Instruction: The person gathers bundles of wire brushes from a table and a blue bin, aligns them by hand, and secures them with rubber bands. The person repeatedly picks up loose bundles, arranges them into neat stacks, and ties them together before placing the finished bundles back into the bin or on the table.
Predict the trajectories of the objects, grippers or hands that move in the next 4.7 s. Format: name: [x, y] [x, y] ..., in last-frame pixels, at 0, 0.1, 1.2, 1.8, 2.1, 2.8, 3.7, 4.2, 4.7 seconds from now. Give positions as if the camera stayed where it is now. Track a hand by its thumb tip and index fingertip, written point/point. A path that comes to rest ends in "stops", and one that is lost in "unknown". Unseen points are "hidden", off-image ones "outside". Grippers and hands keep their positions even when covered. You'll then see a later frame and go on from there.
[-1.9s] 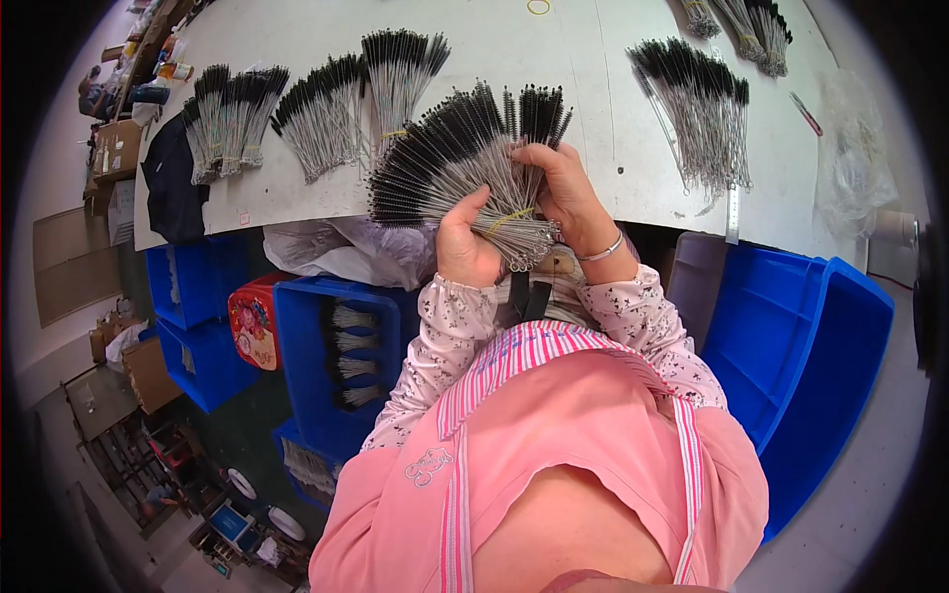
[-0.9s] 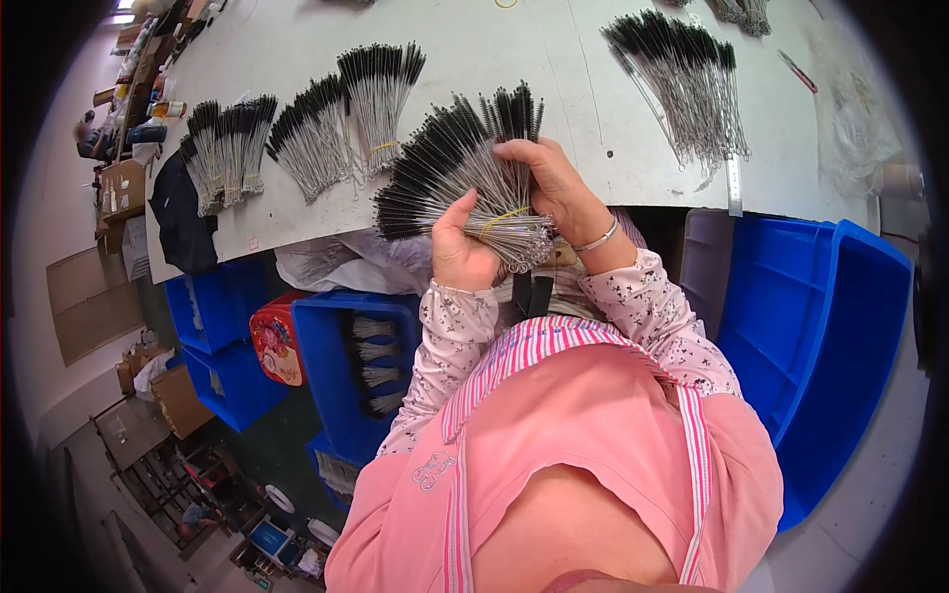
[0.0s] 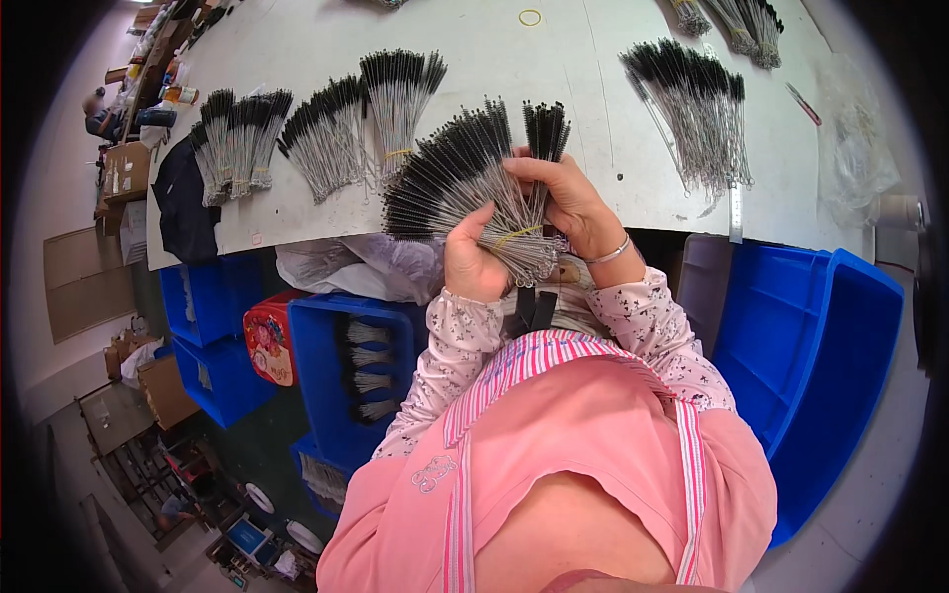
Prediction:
banded bundle of black-tipped wire brushes: [482, 187] [480, 184] [481, 188] [486, 184] [489, 176] [465, 160] [476, 142] [488, 132] [496, 138]
left hand: [489, 202]/[506, 182] [485, 203]/[503, 182] [489, 204]/[502, 181] [492, 204]/[503, 185] [519, 221]/[513, 187] [484, 182]/[499, 144] [484, 90]/[499, 72] [494, 92]/[531, 67] [485, 83]/[523, 84]
right hand: [513, 159]/[511, 156] [517, 160]/[511, 158] [514, 165]/[509, 155] [527, 162]/[509, 163] [519, 158]/[506, 146] [457, 220]/[502, 118] [450, 106]/[470, 98] [466, 155]/[457, 93] [465, 97]/[467, 86]

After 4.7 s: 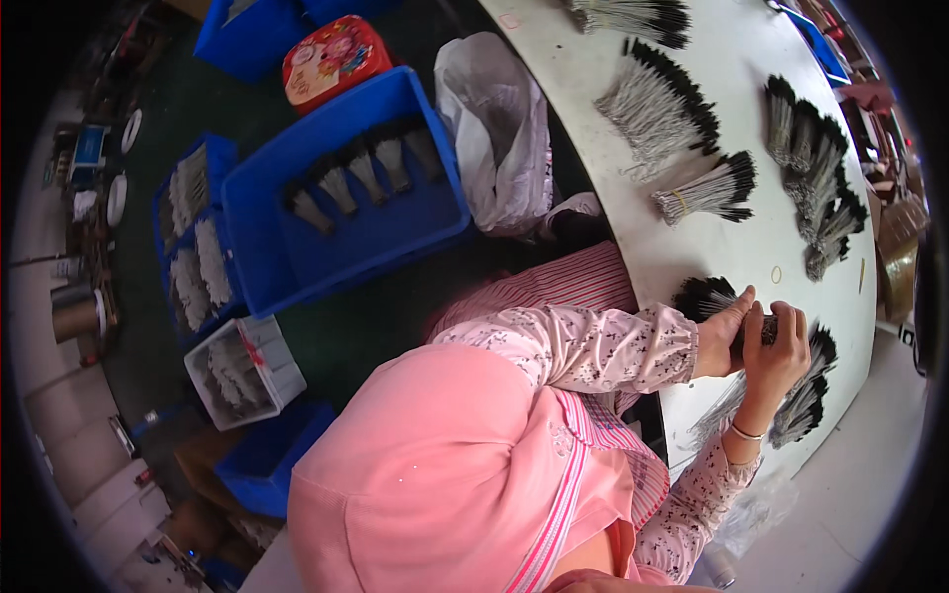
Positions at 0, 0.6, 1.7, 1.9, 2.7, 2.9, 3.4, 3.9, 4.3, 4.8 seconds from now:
banded bundle of black-tipped wire brushes: [724, 311] [756, 326] [670, 337] [656, 357] [631, 362] [616, 350] [586, 289] [351, 216] [302, 238] [303, 222]
left hand: [753, 286]/[755, 317] [764, 294]/[776, 328] [652, 383]/[677, 361] [638, 401]/[662, 380] [602, 379]/[630, 384] [594, 377]/[623, 387] [565, 314]/[616, 311] [352, 196]/[354, 200] [305, 226]/[305, 232] [306, 222]/[291, 224]
right hand: [767, 308]/[775, 311] [726, 406]/[741, 418] [803, 377]/[783, 314] [794, 343]/[748, 277] [703, 357]/[649, 296] [691, 338]/[626, 290] [641, 187]/[596, 190] [465, 249]/[465, 217] [452, 251]/[452, 247] [449, 257]/[449, 251]

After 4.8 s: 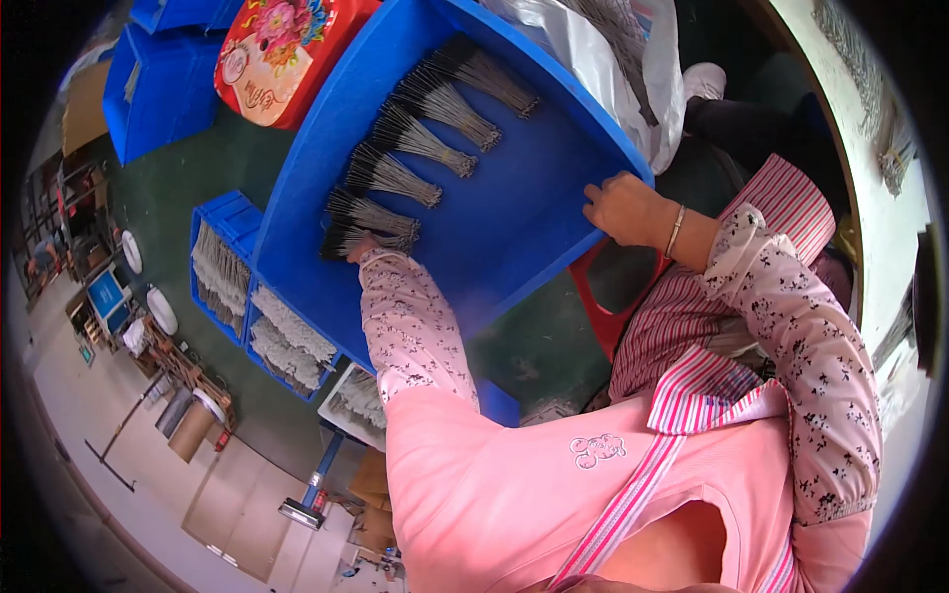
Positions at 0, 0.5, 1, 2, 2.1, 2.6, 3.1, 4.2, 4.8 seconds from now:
banded bundle of black-tipped wire brushes: [368, 231] [356, 231] [372, 209] hidden hidden hidden hidden hidden hidden
left hand: [372, 230]/[355, 241] [363, 217]/[346, 222] [381, 209]/[354, 211] [348, 155]/[333, 160] [327, 112]/[309, 117] unknown
right hand: [608, 222]/[603, 213] [611, 228]/[606, 219] [619, 231]/[611, 220] [578, 243]/[575, 224] [606, 274]/[603, 250] unknown

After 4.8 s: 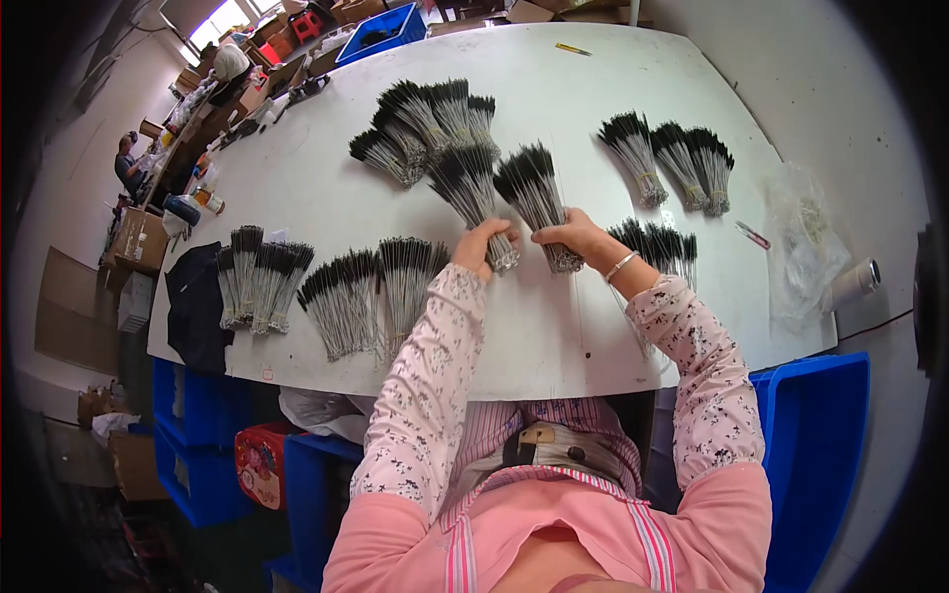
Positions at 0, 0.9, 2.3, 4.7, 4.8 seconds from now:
banded bundle of black-tipped wire brushes: [474, 202] [460, 354] [488, 351] [353, 566] [353, 566]
banded bundle of black-tipped wire brushes: [540, 205] [529, 327] [546, 331] [379, 568] [374, 566]
left hand: [502, 223]/[505, 221] [490, 387]/[493, 353] [504, 363]/[516, 360] [396, 563]/[381, 580] [393, 560]/[376, 576]
right hand: [534, 236]/[540, 232] [547, 316]/[512, 345] [561, 330]/[543, 350] [436, 505]/[429, 491] [437, 503]/[432, 490]

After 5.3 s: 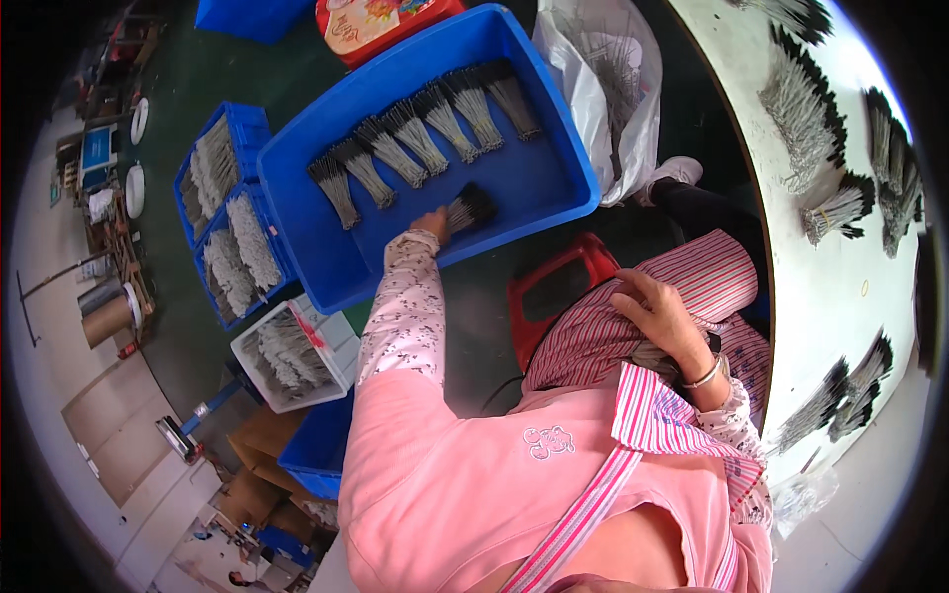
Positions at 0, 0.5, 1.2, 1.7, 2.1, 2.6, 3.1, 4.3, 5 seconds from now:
banded bundle of black-tipped wire brushes: [460, 213] [504, 195] [517, 176] [543, 165] [531, 161] [528, 168] stops
left hand: [442, 235]/[443, 206] [465, 211]/[476, 187] [477, 165]/[493, 153] [514, 153]/[528, 150] [527, 157]/[519, 145] [470, 192]/[462, 185] [597, 21]/outside [889, 167]/[882, 128] unknown
right hand: [618, 300]/[623, 274] [618, 299]/[622, 273] [621, 295]/[625, 271] [622, 294]/[627, 270] [624, 292]/[629, 268] [614, 289]/[621, 263] [766, 266]/[771, 253] [892, 208]/[894, 229] unknown

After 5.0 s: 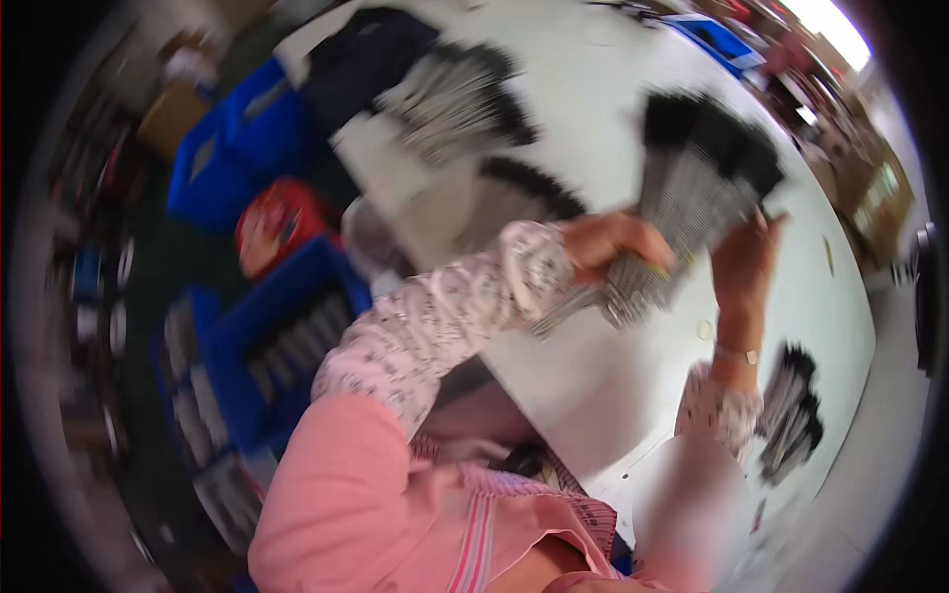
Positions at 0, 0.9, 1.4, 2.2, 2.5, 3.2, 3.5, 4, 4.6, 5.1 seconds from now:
bunch of banded wire brush bundles: [682, 200] [298, 330] [332, 364] [355, 357] stops
pair of banded wire brush bundles: [686, 168] [686, 168] [686, 168] [686, 168] [686, 168] [692, 167] [681, 156] [692, 140] [292, 306] [197, 338]
pair of banded wire brush bundles: [750, 214] [750, 214] [750, 214] [750, 214] [750, 214] [748, 215] [747, 221] [743, 245] [777, 264] [724, 302]
left hand: [656, 254]/[668, 258] [319, 365]/[288, 325] [318, 352]/[341, 367] [357, 341]/[360, 338] [376, 241]/[376, 230] [722, 215]/[691, 171] [689, 201]/[671, 166] [706, 157]/[696, 156] [257, 358]/[306, 285] [228, 361]/[203, 337]
right hand: [780, 214]/[745, 184] [386, 376]/[395, 373] [446, 412]/[453, 404] [435, 409]/[446, 397] [606, 342]/[611, 336] [727, 220]/[755, 236] [725, 242]/[752, 247] [727, 280]/[757, 271] [771, 265]/[766, 267] [722, 368]/[714, 306]

